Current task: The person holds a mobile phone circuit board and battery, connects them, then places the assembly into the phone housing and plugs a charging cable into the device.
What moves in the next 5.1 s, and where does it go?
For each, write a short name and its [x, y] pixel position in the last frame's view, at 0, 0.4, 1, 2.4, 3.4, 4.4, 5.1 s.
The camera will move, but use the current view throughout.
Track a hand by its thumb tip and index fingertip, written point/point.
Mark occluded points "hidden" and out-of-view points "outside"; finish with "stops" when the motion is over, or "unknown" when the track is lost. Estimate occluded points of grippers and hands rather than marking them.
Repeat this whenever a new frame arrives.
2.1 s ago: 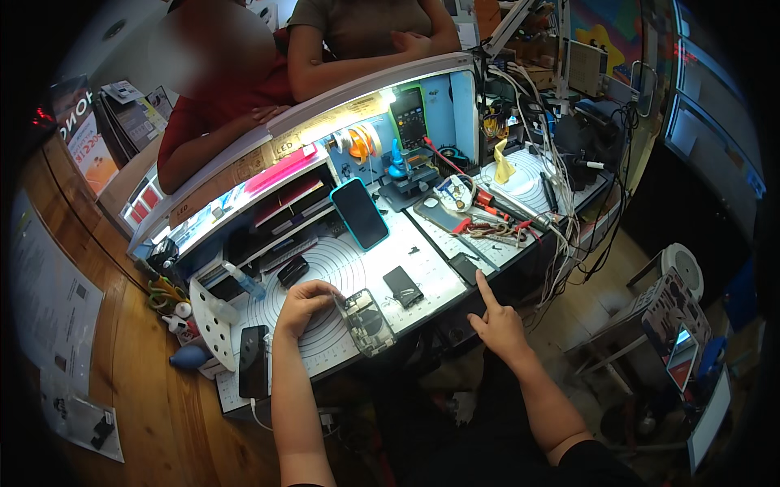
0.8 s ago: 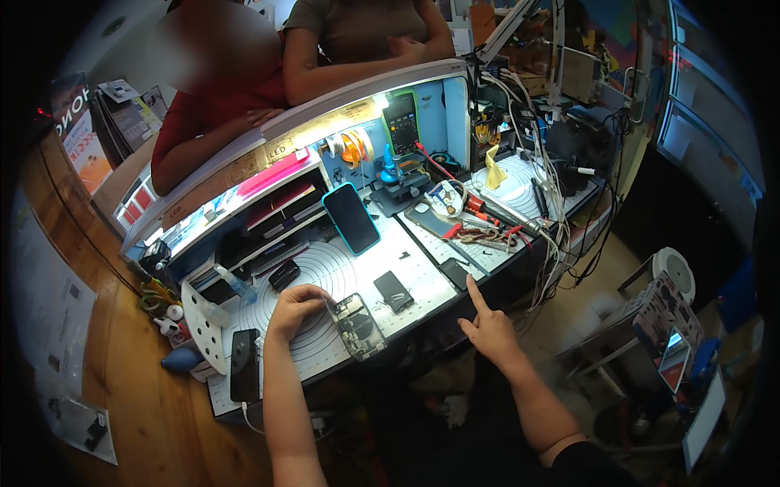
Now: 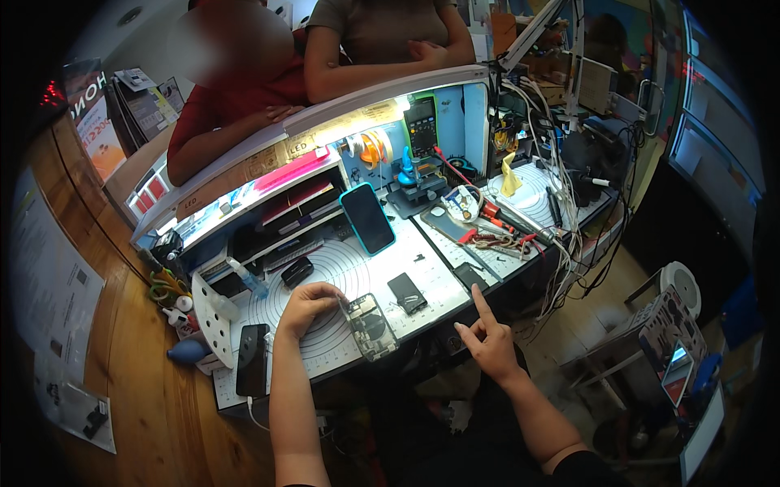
right hand: [461, 328]/[477, 285] [403, 404]/[392, 374] [495, 405]/[505, 375] [493, 403]/[506, 357] stops

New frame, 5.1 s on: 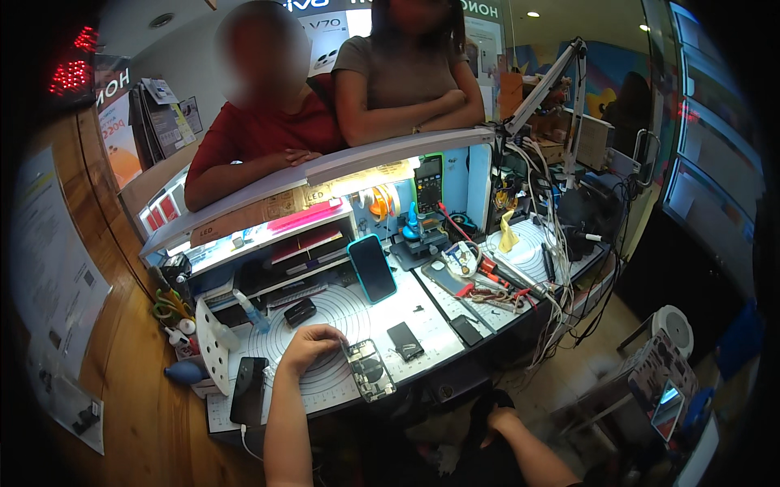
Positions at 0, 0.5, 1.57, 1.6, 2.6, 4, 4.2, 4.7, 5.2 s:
right hand: [483, 447]/[497, 404] [484, 447]/[496, 405] [493, 439]/[463, 396] [505, 434]/[473, 384] [488, 419]/[515, 399] stops

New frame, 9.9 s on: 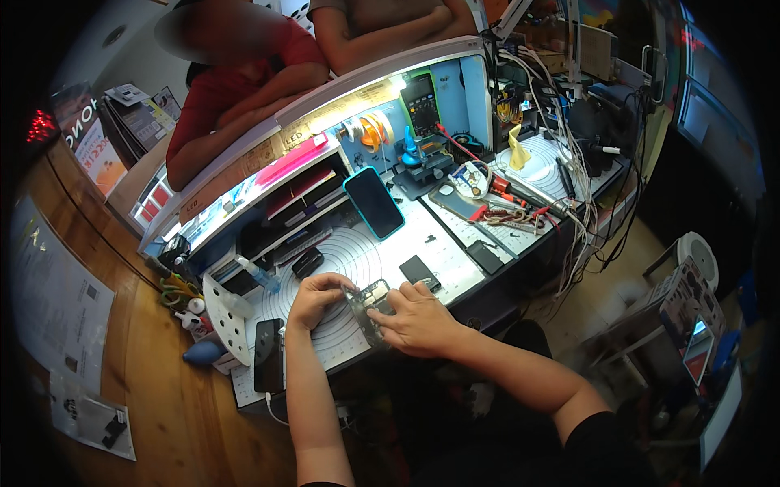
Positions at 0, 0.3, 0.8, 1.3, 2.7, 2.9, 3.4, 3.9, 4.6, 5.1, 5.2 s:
right hand: [387, 331]/[374, 310] [392, 338]/[380, 318] [383, 326]/[372, 305] [390, 341]/[383, 318] [396, 366]/[383, 328] [398, 366]/[384, 330] [404, 370]/[388, 333] [416, 356]/[412, 313] [466, 319]/[476, 270] [484, 298]/[500, 250] [482, 296]/[497, 248]

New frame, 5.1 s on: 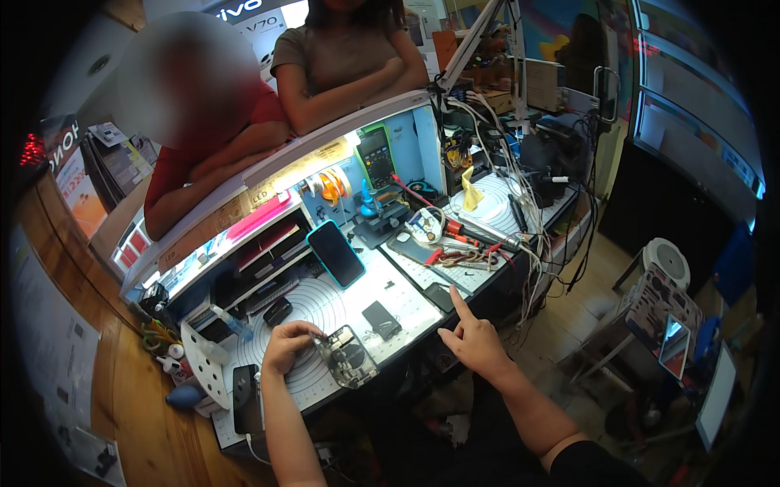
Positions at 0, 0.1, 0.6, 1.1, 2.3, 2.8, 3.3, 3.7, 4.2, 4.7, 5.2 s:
right hand: [443, 335]/[456, 289] [442, 333]/[452, 287] [453, 343]/[455, 299] [446, 342]/[454, 300] [371, 393]/[358, 372] [420, 417]/[428, 415] [503, 381]/[511, 390] [508, 384]/[517, 393] [518, 387]/[526, 397] [537, 390]/[544, 401] [548, 392]/[553, 402]

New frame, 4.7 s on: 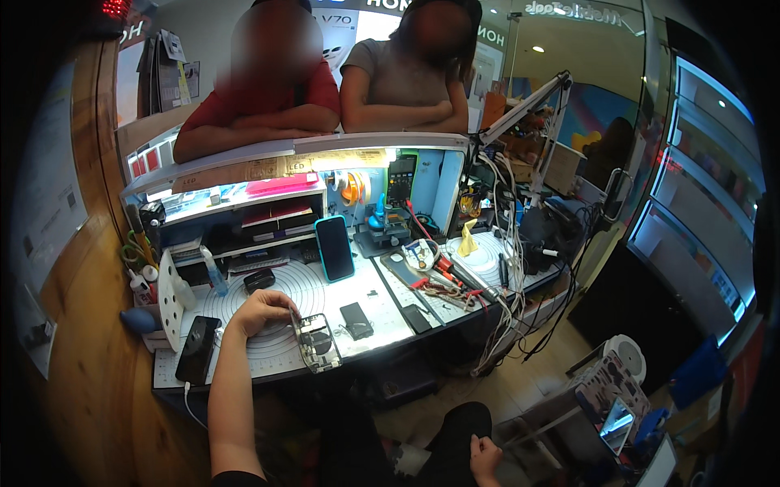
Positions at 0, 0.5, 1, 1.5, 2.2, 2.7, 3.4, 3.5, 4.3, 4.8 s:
right hand: [475, 436]/[478, 449] [485, 441]/[487, 452] [439, 310]/[440, 307] [434, 311]/[436, 311] [432, 312]/[434, 310] [437, 318]/[438, 312] [453, 319]/[456, 314] [454, 317]/[456, 313] [455, 289]/[454, 292] [458, 295]/[452, 293]

